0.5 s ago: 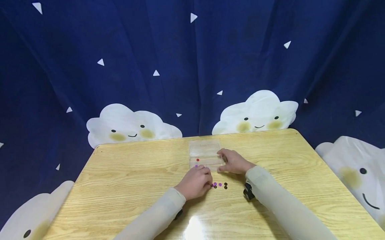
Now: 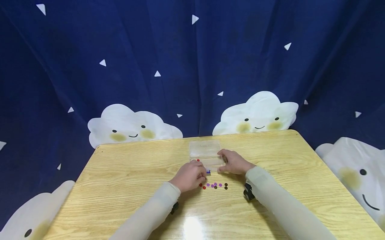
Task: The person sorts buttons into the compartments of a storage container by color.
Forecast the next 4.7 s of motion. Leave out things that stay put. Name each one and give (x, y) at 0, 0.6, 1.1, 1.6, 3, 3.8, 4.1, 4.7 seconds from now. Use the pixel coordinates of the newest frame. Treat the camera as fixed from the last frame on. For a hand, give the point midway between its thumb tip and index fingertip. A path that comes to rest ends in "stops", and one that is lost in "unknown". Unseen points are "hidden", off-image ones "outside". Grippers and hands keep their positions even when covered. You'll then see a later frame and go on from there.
dark brown button: hidden (203, 170) (205, 165) (211, 163) hidden (212, 166) stops
left hand: (207, 178) (203, 168) (205, 165) (212, 163) (215, 164) (213, 164) (213, 168) (210, 179)

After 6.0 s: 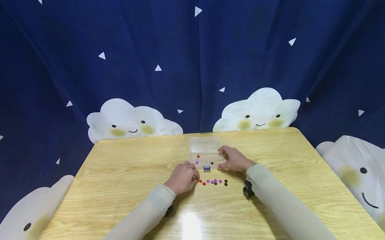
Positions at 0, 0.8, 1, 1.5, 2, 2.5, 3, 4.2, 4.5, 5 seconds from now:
red button: (197, 180) (198, 180) (198, 180) (198, 177) (197, 168) (200, 160) stops
left hand: (199, 180) (198, 181) (198, 181) (199, 177) (198, 169) (202, 159) (202, 157) (202, 152) stops

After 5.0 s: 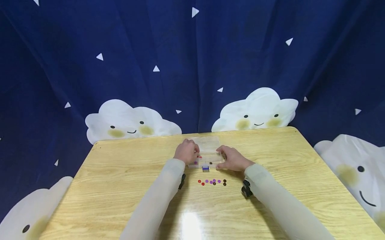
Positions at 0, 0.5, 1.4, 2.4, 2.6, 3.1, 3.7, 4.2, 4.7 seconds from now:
purple button: (211, 182) (211, 182) (211, 182) (212, 181) (212, 182) hidden hidden hidden (191, 164)
left hand: (200, 153) (200, 155) (210, 179) (214, 183) (214, 182) (212, 182) (210, 179) (199, 172) (192, 164)

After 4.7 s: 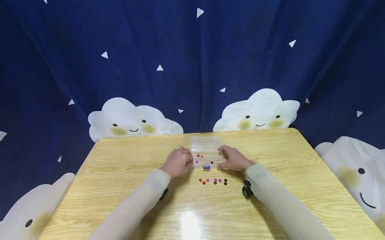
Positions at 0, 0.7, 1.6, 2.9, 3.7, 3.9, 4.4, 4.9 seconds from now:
left hand: (193, 163) (195, 159) (200, 158) (198, 161) (198, 160) (200, 161) (212, 175) (215, 180)

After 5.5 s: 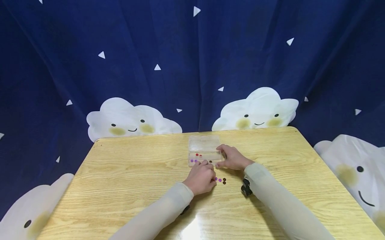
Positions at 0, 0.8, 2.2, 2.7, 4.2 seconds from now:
dark brown button: hidden hidden hidden (202, 164) (203, 154)
left hand: (216, 182) (216, 182) (210, 176) (201, 164) (203, 154)

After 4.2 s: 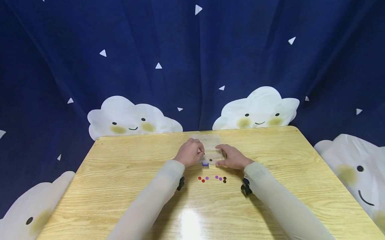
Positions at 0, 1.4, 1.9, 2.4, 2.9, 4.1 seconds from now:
dark brown button: (204, 153) (214, 159) stops
left hand: (204, 153) (214, 157) (213, 156) (209, 165) (215, 174) (218, 178)

